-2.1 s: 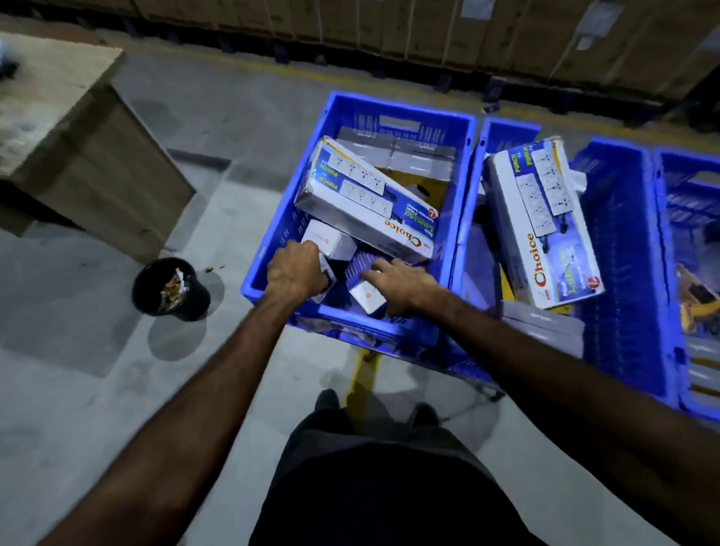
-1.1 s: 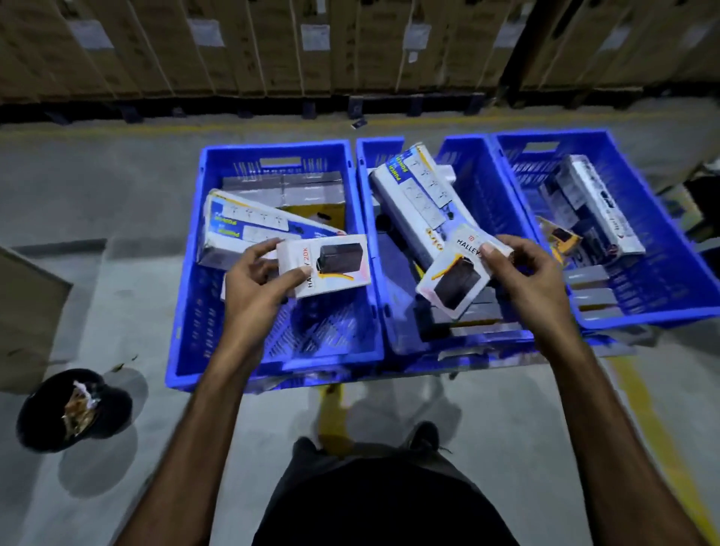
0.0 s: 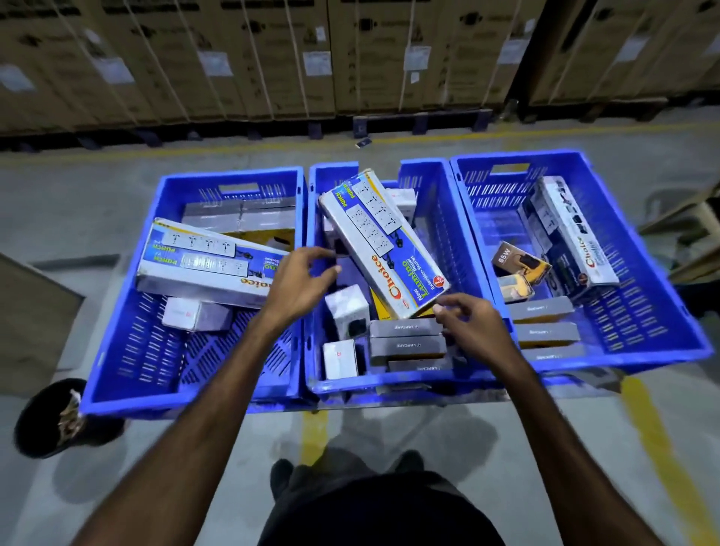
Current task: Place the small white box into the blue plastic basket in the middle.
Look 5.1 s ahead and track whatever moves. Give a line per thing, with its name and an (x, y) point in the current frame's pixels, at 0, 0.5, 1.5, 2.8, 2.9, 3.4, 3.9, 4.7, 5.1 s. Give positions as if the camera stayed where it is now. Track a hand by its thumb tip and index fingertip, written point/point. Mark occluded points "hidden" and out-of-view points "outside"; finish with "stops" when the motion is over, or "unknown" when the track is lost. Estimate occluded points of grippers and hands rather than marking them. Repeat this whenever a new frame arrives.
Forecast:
long Choice extension socket box: (384, 243) (378, 243) (450, 220) (498, 241) stops
yellow and grey box: (547, 333) (547, 333) (547, 333) (547, 333) (547, 333) (547, 333) (563, 330) (446, 285) (233, 335)
yellow and grey box: (540, 308) (540, 308) (540, 308) (540, 308) (540, 308) (560, 302) (554, 298) (558, 250) (346, 301)
left hand: (339, 269)/(334, 257) (341, 326)/(340, 315) (381, 319)/(379, 316) (476, 326)/(475, 322) (483, 327)/(482, 325) (558, 326)/(570, 315) (547, 330)/(537, 313) (418, 304)/(414, 306) (210, 363)/(208, 370)
right hand: (435, 308)/(435, 310) (413, 288)/(421, 271) (469, 253)/(484, 259) (592, 278)/(588, 276) (589, 297)/(585, 292) (568, 308)/(558, 286) (573, 305)/(575, 291) (621, 258)/(613, 263) (372, 292)/(378, 283)

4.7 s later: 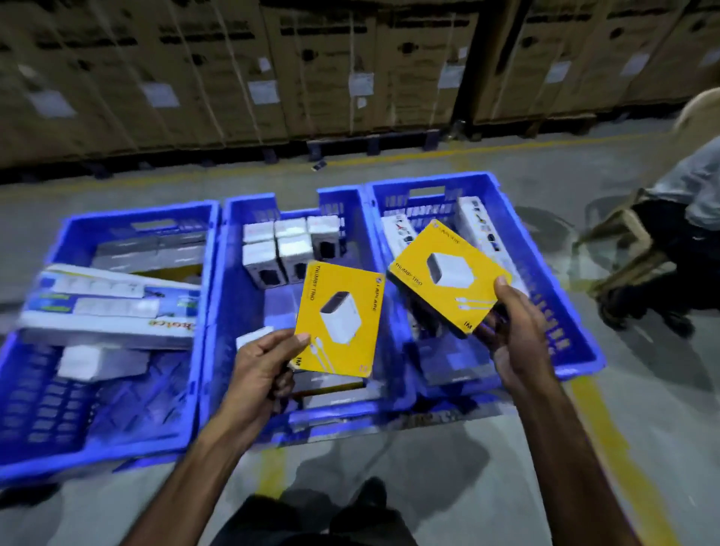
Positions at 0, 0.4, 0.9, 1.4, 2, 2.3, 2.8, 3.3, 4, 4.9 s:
long Choice extension socket box: (110, 307) (110, 307) (110, 307) (110, 307) (129, 305) (135, 301) (137, 292) (101, 269) (190, 256) (495, 270)
yellow and grey box: (339, 319) (104, 391) (26, 402) (74, 413) (87, 412) stops
yellow and grey box: (449, 276) (246, 340) (136, 386) (156, 402) (171, 393) stops
left hand: (306, 341)/(304, 343) (77, 424)/(76, 432) outside (41, 408)/(32, 404) (43, 330)/(25, 334) (55, 301)/(23, 318) (71, 285)/(25, 298) (40, 245)/outside (76, 183)/(80, 197) (434, 188)/(435, 193)
right hand: (496, 282)/(489, 288) (261, 331)/(268, 322) (88, 370)/(107, 334) (109, 387)/(127, 355) (130, 360)/(141, 342) (152, 360)/(157, 348) (157, 362)/(158, 351) (157, 346)/(167, 317) (208, 309)/(265, 270) (536, 319)/(580, 308)

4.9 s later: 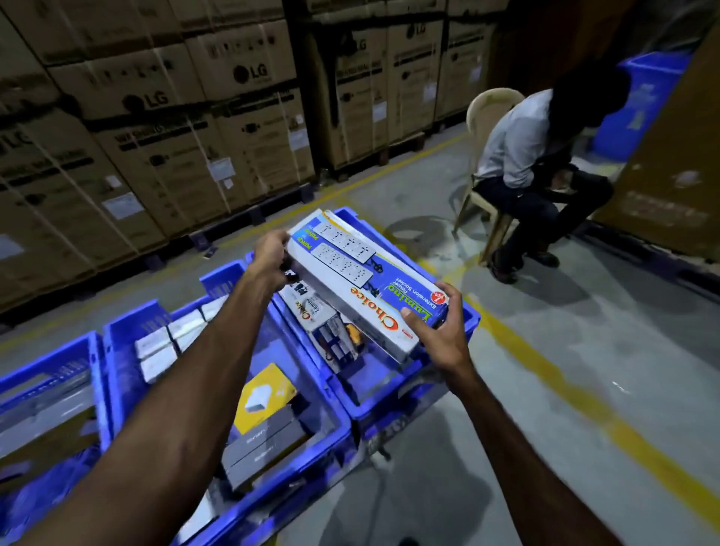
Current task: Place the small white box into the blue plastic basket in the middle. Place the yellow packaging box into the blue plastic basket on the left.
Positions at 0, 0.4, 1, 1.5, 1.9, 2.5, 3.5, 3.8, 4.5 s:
long Choice extension socket box: (367, 284) (373, 272) (335, 279) (345, 276) stops
yellow and grey box: (387, 379) (387, 379) (387, 379) (387, 379) (387, 379) (387, 379) (291, 343) (162, 444) (19, 520)
left hand: (293, 240)/(293, 244) (309, 253)/(312, 244) (328, 250)/(313, 245) (347, 285)/(340, 278) (369, 362)/(367, 355) (346, 389)/(346, 381) (255, 459)/(258, 451) (165, 535)/(170, 527) (129, 523)/(133, 520)
right hand: (401, 308)/(431, 285) (398, 291)/(424, 263) (355, 320)/(350, 283) (401, 324)/(396, 314) (410, 360)/(393, 348) (399, 372)/(386, 365) (308, 313)/(304, 310) (175, 421)/(182, 419) (44, 468)/(63, 457)

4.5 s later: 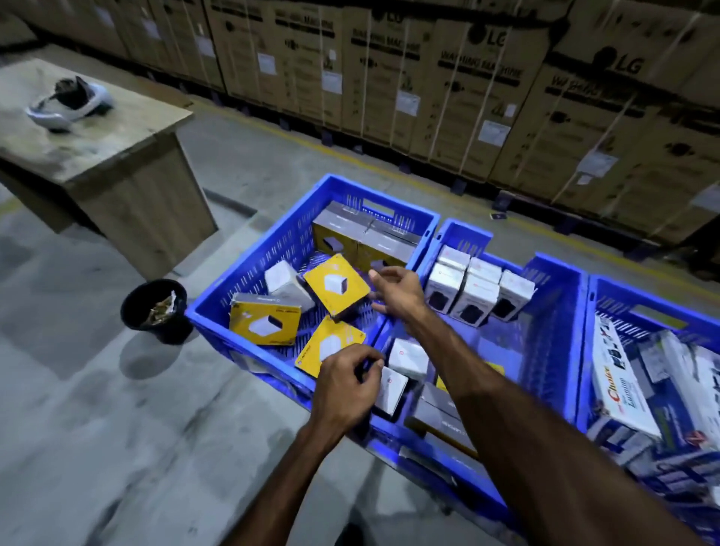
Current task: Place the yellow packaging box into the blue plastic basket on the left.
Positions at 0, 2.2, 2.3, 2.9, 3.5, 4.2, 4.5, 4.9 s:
yellow and grey box: (338, 284) (365, 292) stops
yellow and grey box: (443, 402) (443, 402) (443, 402) (457, 412) (484, 370) (319, 293) (327, 307) (327, 307)
left hand: (376, 361)/(380, 364) (446, 389)/(447, 375) (447, 396)/(452, 380) (458, 418)/(450, 394) (469, 371)/(461, 362) (313, 300)/(306, 307) (339, 316)/(334, 307) (347, 331)/(349, 331)
right hand: (369, 273)/(376, 276) (393, 261)/(388, 256) (411, 254)/(406, 248) (506, 391)/(496, 383) (491, 416)/(493, 418) (434, 447)/(423, 400) (431, 432)/(433, 403) (438, 403)/(441, 382)

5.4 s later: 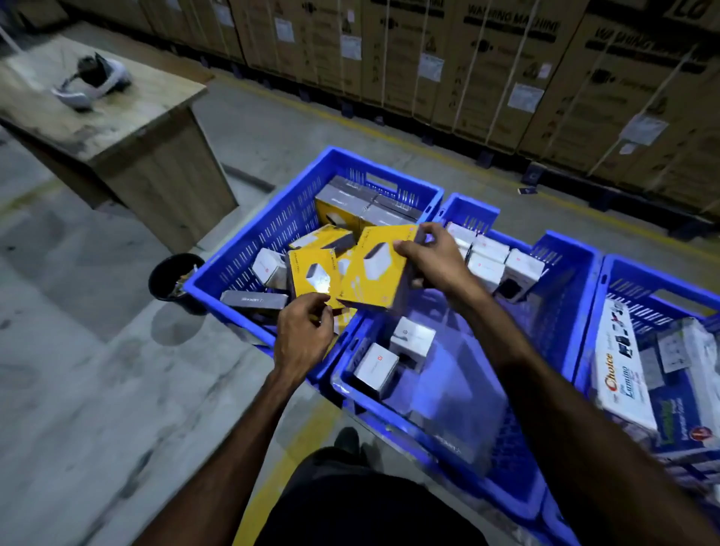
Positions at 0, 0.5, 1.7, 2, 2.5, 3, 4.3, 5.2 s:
small white charger box: (270, 268) (270, 268) (270, 268) (270, 268) (270, 268) (270, 268) (268, 251) (397, 268)
yellow and grey box: (379, 266) (351, 246) (373, 256) (373, 256) (373, 256) hidden hidden hidden
yellow and grey box: (444, 439) (444, 439) (440, 425) (448, 417) (377, 259) (344, 244) stops
left hand: (325, 308)/(328, 298) (320, 306)/(323, 299) (363, 344)/(368, 337) (364, 341)/(366, 337) (329, 319)/(335, 323) (336, 317)/(339, 321) (272, 256)/(255, 233) (403, 280)/(387, 271)
right hand: (397, 241)/(410, 235) (382, 245)/(380, 243) (444, 430)/(437, 396) (451, 412)/(458, 391) (394, 246)/(409, 262) (356, 244)/(356, 245) (343, 305)/(342, 297) (391, 298)/(434, 261)

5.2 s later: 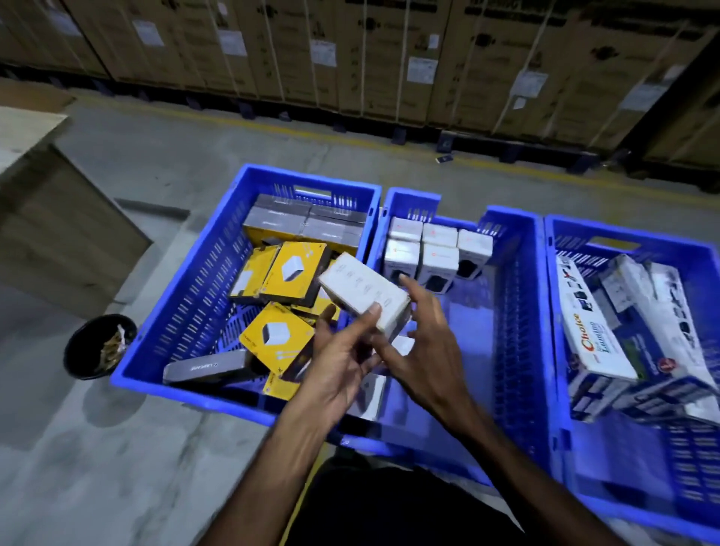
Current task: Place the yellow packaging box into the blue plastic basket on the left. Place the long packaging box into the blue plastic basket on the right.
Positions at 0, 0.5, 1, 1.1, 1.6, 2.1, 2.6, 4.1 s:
small white charger box: (363, 294) (449, 353) (457, 364) stops
long Choice extension socket box: (591, 334) (591, 334) (591, 334) (591, 334) (594, 320) (609, 310) (623, 303) (595, 282)
long Choice extension socket box: (652, 334) (652, 334) (652, 334) (652, 334) (662, 328) (692, 325) (703, 276) (666, 260)
brown and orange 65W charger box: hidden hidden hidden hidden (681, 410) (681, 410) (681, 410) (671, 386)
white and orange charger box: hidden hidden hidden hidden hidden (676, 379) (676, 379) (673, 360)
left hand: (377, 310)/(352, 298) (416, 369)/(409, 357) (525, 391)/(517, 380) (545, 398)/(547, 384) (644, 390)/(597, 327) (670, 322)/(627, 276) (709, 266)/outside (694, 260)/(676, 202)
right hand: (369, 332)/(401, 278) (446, 375)/(471, 372) (543, 372)/(537, 364) (601, 372)/(589, 366) (648, 372)/(718, 367) outside outside (601, 405)/(604, 370)

